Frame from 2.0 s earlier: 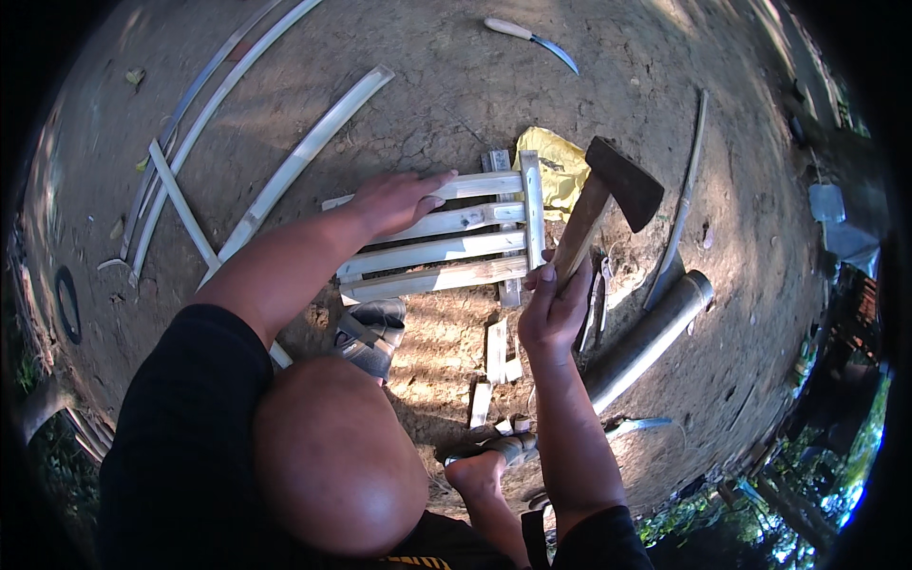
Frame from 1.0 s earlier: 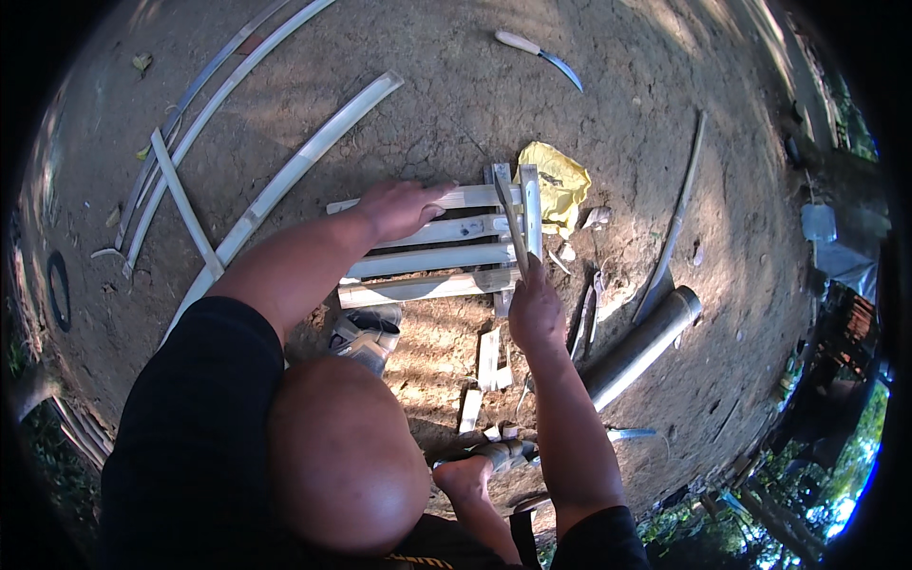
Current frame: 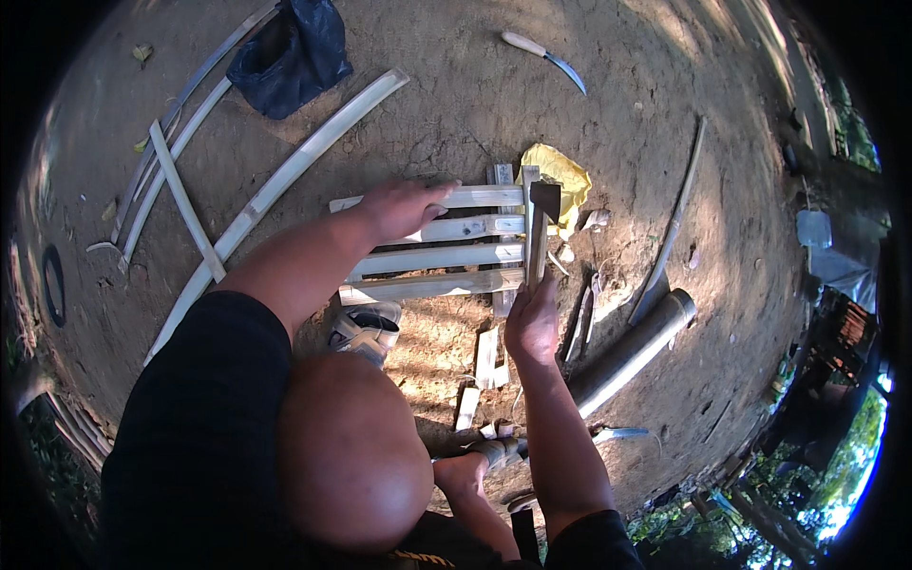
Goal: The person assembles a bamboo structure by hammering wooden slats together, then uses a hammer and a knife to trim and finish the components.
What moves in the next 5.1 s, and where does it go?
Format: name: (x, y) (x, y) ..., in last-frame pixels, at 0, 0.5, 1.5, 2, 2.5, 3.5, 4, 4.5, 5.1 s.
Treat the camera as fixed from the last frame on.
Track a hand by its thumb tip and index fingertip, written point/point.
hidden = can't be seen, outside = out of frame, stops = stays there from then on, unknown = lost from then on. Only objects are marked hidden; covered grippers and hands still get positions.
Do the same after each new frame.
wooden-handled hatchet: (540, 232) (541, 191) (568, 243) (527, 263) (539, 262) (551, 287) (531, 297) (540, 300) (543, 282)
left hand: (438, 214)/(454, 188) (440, 213)/(456, 187) (437, 213)/(452, 183) (449, 229)/(454, 185) (449, 226)/(455, 183) (448, 228)/(454, 185) (446, 301)/(481, 277) (450, 289)/(482, 274) (452, 286)/(481, 273)
right hand: (523, 291)/(538, 269) (542, 264)/(555, 233) (543, 299)/(562, 284) (514, 321)/(532, 309) (523, 317)/(544, 302) (529, 341)/(548, 325) (513, 342)/(531, 328) (516, 340)/(536, 324) (524, 338)/(543, 315)

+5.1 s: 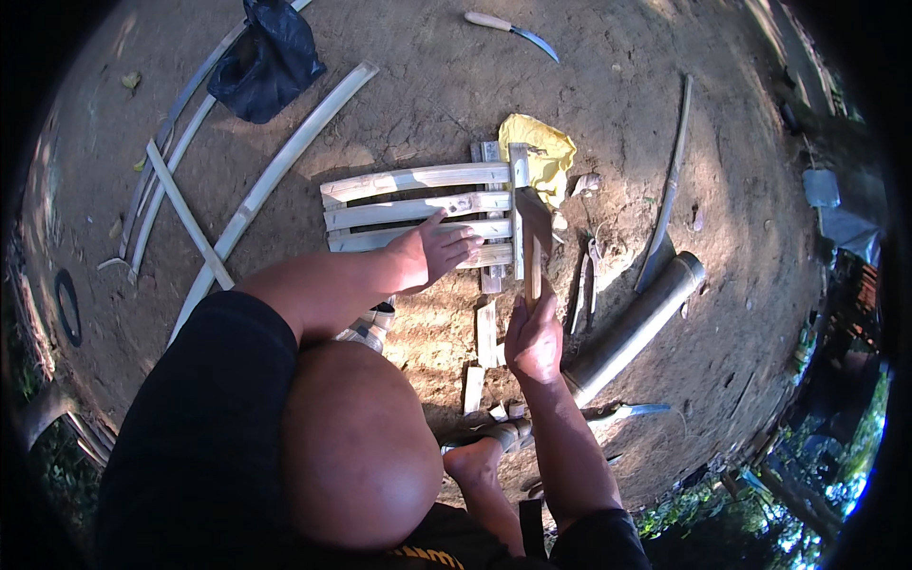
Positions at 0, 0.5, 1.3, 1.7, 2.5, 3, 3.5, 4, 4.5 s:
wooden-handled hatchet: (534, 249) (511, 273) (501, 294) (493, 291) (535, 299) (511, 304) (509, 308) (554, 311) (535, 316)
left hand: (446, 264)/(474, 249) (443, 268)/(468, 251) (442, 264)/(473, 251) (439, 265)/(468, 252) (437, 261)/(469, 249) (436, 268)/(476, 250) (428, 265)/(471, 249) (425, 293)/(467, 250) (344, 232)/(326, 221)
right hand: (520, 308)/(538, 284) (513, 320)/(524, 306) (507, 348)/(520, 319) (514, 352)/(519, 314) (520, 337)/(535, 316) (513, 349)/(522, 335) (508, 345)/(516, 329) (533, 338)/(544, 330) (522, 361)/(553, 340)

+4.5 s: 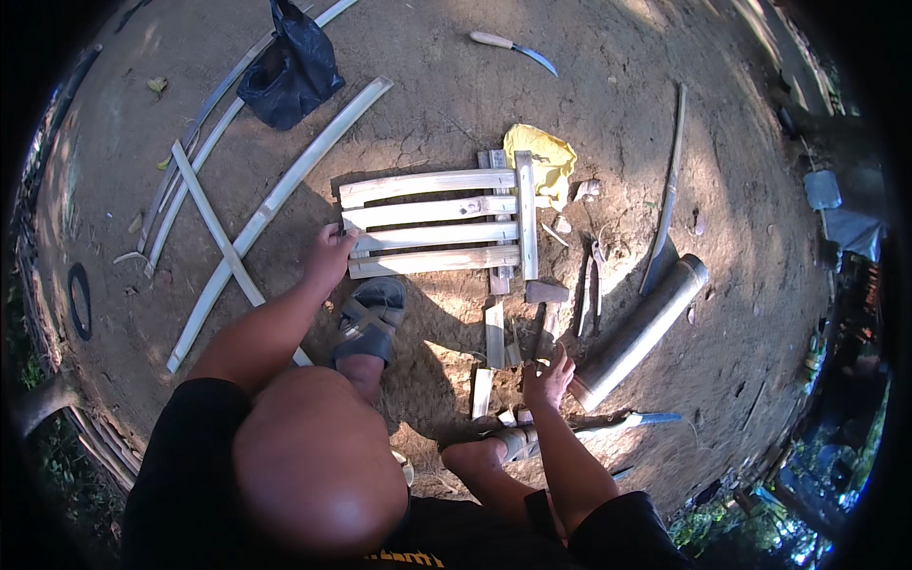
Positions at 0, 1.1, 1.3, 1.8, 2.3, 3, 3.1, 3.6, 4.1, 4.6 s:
wooden-handled hatchet: (543, 321) outside stops
slatted bamboo frame: (436, 222) (596, 493) (693, 487) outside outside (672, 545) (671, 541) (629, 535) (514, 454) outside
left hand: (358, 236)/(341, 227) outside/(586, 478) unknown
right hand: (531, 365)/(561, 344) (606, 489)/(699, 480) (714, 522)/(708, 495) (685, 566)/(664, 545) (685, 562)/(669, 546) (615, 548)/(645, 514) (613, 547)/(646, 513) (666, 546)/(721, 505) (644, 550)/(685, 485) (625, 558)/(644, 503)

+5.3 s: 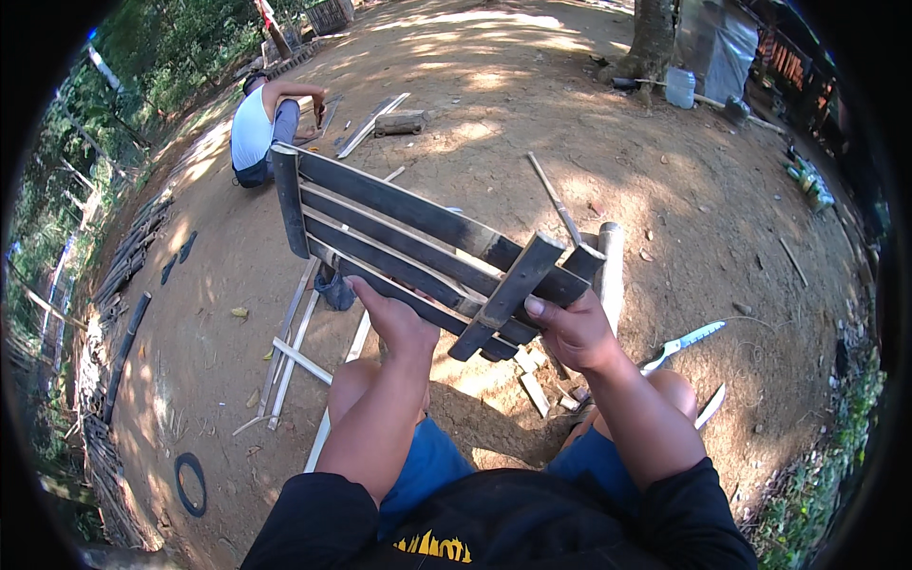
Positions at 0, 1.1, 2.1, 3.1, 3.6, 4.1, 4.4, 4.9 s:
slatted bamboo frame: (420, 256) (352, 339) (348, 339) (398, 281) (440, 241) stops
left hand: (349, 275)/(388, 253) (306, 288)/(360, 243) (322, 283)/(372, 248) (364, 261)/(402, 255) (376, 257)/(411, 257) stops
right hand: (529, 305)/(514, 279) (483, 386)/(457, 371) (487, 390)/(469, 380) (505, 367)/(498, 345) (529, 323)/(529, 298) (533, 316)/(531, 297) stops

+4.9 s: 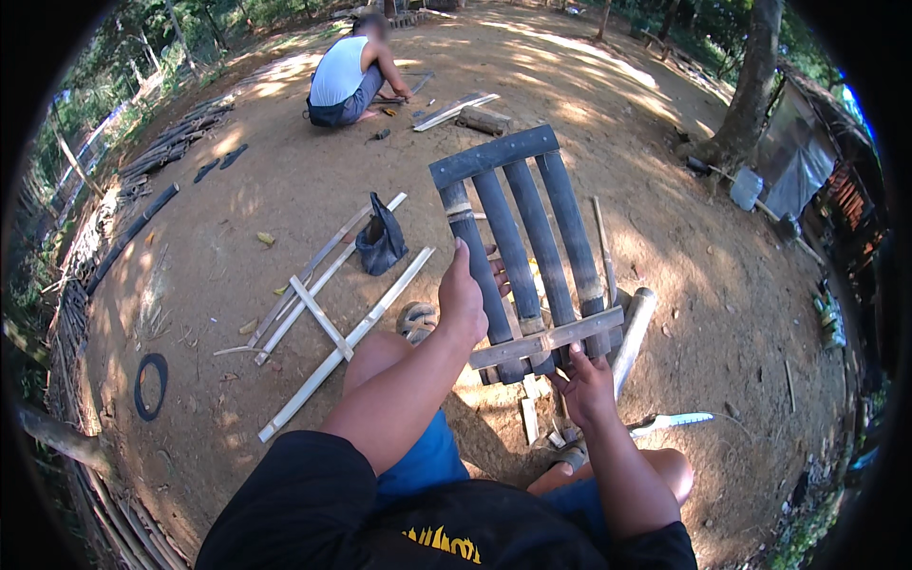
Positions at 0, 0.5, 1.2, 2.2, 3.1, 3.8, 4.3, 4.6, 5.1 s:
slatted bamboo frame: (522, 256) (520, 262) (520, 273) (603, 346) (631, 372) (672, 382) (624, 352) (590, 369) (597, 364)
left hand: (457, 240)/(492, 248) (454, 243)/(487, 250) (466, 245)/(491, 257) (658, 510)/(679, 482) outside outside unknown
right hand: (572, 347)/(577, 333) (570, 345)/(574, 331) (594, 343)/(589, 325) (645, 350)/(637, 347) (685, 417)/(688, 396) (731, 398)/(725, 392) (678, 382)/(678, 370) (659, 392)/(657, 384) (637, 397)/(634, 390)

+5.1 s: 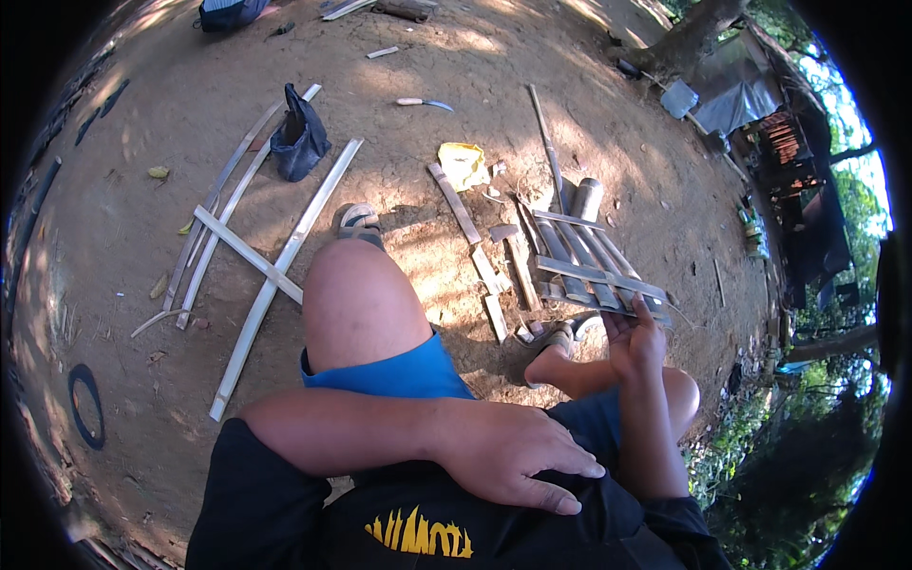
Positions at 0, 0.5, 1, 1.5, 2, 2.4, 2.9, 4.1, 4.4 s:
slatted bamboo frame: (591, 261) (546, 192) (539, 210) (559, 204) (558, 186) (501, 173) (489, 143) (481, 156) (437, 221)
short flat bamboo strip: (455, 202) (455, 202) (455, 202) (455, 202) (455, 202) (455, 202) (455, 202) (527, 203) (514, 252)
left hand: (568, 511)/(595, 470) (544, 441)/(560, 382) (563, 392)/(568, 347) (575, 387)/(570, 346) (564, 401)/(566, 354) (541, 375)/(541, 334) (541, 304)/(527, 278) (508, 217)/(493, 207) (415, 210)/(398, 200)
right hand: (638, 295)/(630, 288) (533, 265)/(531, 259) (490, 316)/(485, 317) (494, 309)/(486, 314) (501, 290)/(494, 287) (442, 269)/(441, 272) (462, 278)/(467, 284) (514, 253)/(517, 249) (514, 304)/(516, 293)

